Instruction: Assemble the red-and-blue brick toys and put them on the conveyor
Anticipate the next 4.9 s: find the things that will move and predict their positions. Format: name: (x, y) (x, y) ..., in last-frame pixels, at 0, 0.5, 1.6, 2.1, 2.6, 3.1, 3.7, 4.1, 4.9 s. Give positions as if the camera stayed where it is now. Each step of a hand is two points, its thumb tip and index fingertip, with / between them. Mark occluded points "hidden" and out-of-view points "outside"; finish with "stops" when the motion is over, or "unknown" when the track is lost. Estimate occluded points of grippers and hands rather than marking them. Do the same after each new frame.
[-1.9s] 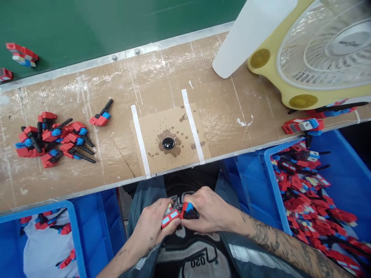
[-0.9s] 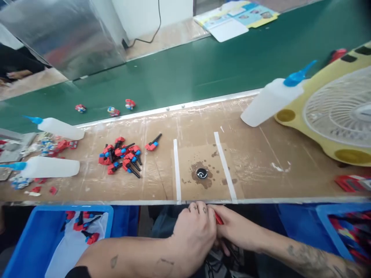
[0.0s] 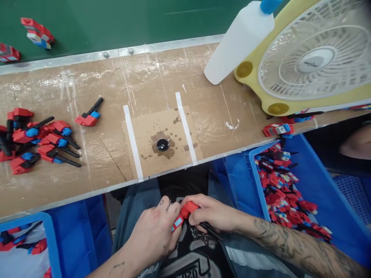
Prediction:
red toy arm with black barrel: (191, 210) (217, 194) (207, 164) (222, 135) (215, 127) (242, 127) (227, 131) (190, 148) (171, 150)
red-and-blue toy body: (178, 222) hidden (146, 108) (173, 75) (173, 75) (173, 75) (175, 74) (161, 83) (118, 163)
red-and-blue toy body: (38, 33) (38, 33) (38, 33) (38, 33) (95, 11) (134, 69) (133, 76) stops
right hand: (192, 223)/(186, 218) (211, 203)/(202, 195) (218, 169)/(197, 156) (230, 124)/(209, 128) (222, 116)/(208, 120) (260, 136)/(224, 118) (240, 134)/(216, 118) (188, 156)/(183, 137) (175, 154)/(161, 143)

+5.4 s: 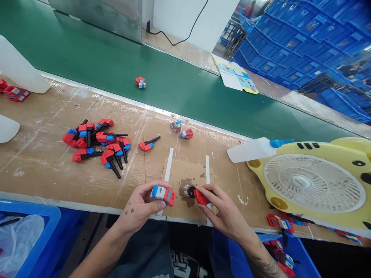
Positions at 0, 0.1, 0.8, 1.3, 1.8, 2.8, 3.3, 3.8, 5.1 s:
red toy arm with black barrel: (201, 197) (202, 199) (218, 208) (208, 204) (210, 200) (234, 237) (240, 226) (262, 197) (203, 106)
red-and-blue toy body: (163, 195) (165, 197) (184, 202) (187, 203) (191, 199) (193, 215) (192, 208) (231, 177) hidden
red-and-blue toy body: (140, 83) (140, 83) (140, 83) (140, 83) (140, 83) (140, 83) (140, 83) (140, 83) (173, 94)
left hand: (166, 204)/(167, 187) (167, 206)/(167, 189) (184, 208)/(192, 197) (186, 208)/(201, 200) (188, 202)/(203, 195) (194, 216)/(209, 216) (191, 240)/(194, 194) (195, 175)/(203, 158) (170, 101)/(173, 99)
right hand: (203, 205)/(194, 189) (203, 205)/(195, 190) (224, 221)/(212, 196) (208, 216)/(203, 195) (205, 208)/(204, 192) (242, 242)/(197, 202) (209, 241)/(216, 200) (261, 197)/(237, 168) (197, 113)/(201, 100)

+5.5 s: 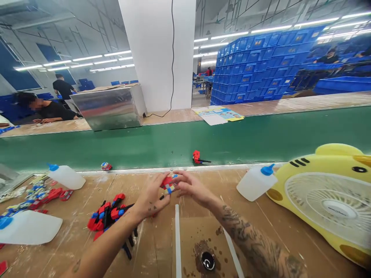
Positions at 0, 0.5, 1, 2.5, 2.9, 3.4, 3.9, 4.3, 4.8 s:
red-and-blue toy body: (170, 184) (192, 210) (210, 211) (208, 227) (205, 227) (180, 193) (188, 176) (192, 165) (196, 155)
red toy arm with black barrel: (154, 208) (154, 208) (155, 209) (195, 259) (193, 224) (176, 183) (183, 158) (189, 155) (195, 152)
red-and-blue toy body: (106, 166) (106, 166) (106, 166) (106, 166) (106, 166) (106, 166) (106, 166) (106, 166) (148, 162)
left hand: (167, 192)/(170, 173) (201, 222)/(191, 201) (154, 216)/(156, 211) (203, 262)/(213, 251) (209, 240)/(203, 218) (198, 196)/(187, 184) (188, 156)/(185, 155) unknown
right hand: (178, 181)/(175, 171) (205, 219)/(194, 206) (224, 220)/(211, 209) (241, 245)/(227, 219) (222, 251)/(218, 221) (191, 213)/(193, 194) (201, 203)/(201, 188) (152, 152)/(152, 150) (156, 165)/(154, 161)

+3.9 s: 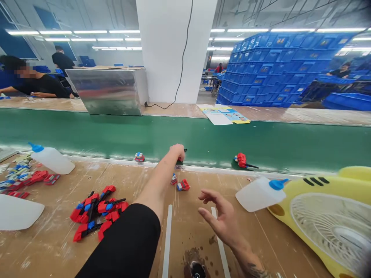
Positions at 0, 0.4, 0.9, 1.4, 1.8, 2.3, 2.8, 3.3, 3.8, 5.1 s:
red-and-blue toy body: (183, 174) (189, 163) (196, 152) stops
red toy arm with black barrel: (181, 154) (188, 152) (195, 149) stops
red-and-blue toy body: (139, 157) (139, 157) (150, 154) (221, 243) (234, 254) (243, 259) (234, 251) (231, 253) (224, 251) (190, 208)
red toy arm with black barrel: hidden hidden (114, 189) (125, 198) (158, 229) (144, 228) (157, 242) (173, 260) (172, 264) (180, 184)
right hand: (200, 208)/(201, 192) (151, 145)/(152, 142) (153, 159)/(152, 154) (240, 259)/(215, 228) outside/(233, 242) outside/(241, 245) (254, 268)/(238, 241) outside/(244, 249) outside/(239, 243) (207, 224)/(212, 213)

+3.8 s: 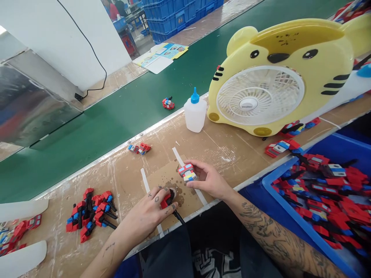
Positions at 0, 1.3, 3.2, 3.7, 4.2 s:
red-and-blue toy body: (144, 148) hidden (155, 142) (163, 152) (162, 152)
red-and-blue toy body: (187, 172) (133, 170) (153, 103) stops
red toy arm with black barrel: (169, 202) (127, 156) (151, 101) stops
red toy arm with black barrel: hidden hidden (106, 204) (112, 194) (114, 189)
left hand: (163, 207)/(181, 202) (149, 165)/(126, 149) (119, 216)/(116, 207) (121, 201)/(118, 193) (118, 191)/(117, 185)
right hand: (187, 186)/(183, 162) (142, 170)/(127, 162) (151, 146)/(154, 141) (161, 154)/(160, 147) (161, 154)/(160, 147)

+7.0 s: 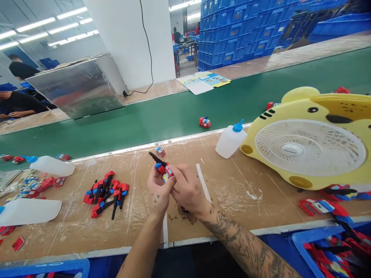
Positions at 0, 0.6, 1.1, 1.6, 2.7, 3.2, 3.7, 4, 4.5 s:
red-and-blue toy body: (168, 174) (156, 130) (164, 133) (193, 126) stops
red-and-blue toy body: (161, 151) (170, 149) (193, 160) (186, 162) (186, 161) (187, 161) (184, 165) stops
red toy arm with black barrel: (160, 166) (154, 122) (163, 128) (191, 123) stops
red toy arm with black barrel: hidden hidden hidden (121, 189) (129, 186) (147, 186) (174, 204) (188, 214) (188, 214)
left hand: (174, 174)/(166, 165) (162, 136)/(159, 132) (170, 134)/(163, 128) (124, 176)/(123, 171) (133, 186)/(133, 181) (143, 191)/(146, 185) (171, 204)/(181, 199) (179, 214)/(193, 213) (180, 216)/(197, 216)
right hand: (169, 182)/(165, 165) (164, 154)/(165, 150) (193, 156)/(190, 153) (190, 159)/(186, 153) (191, 160)/(187, 156) (192, 161)/(187, 155) (191, 169)/(185, 160) (193, 167)/(185, 161) (191, 165)/(186, 159)

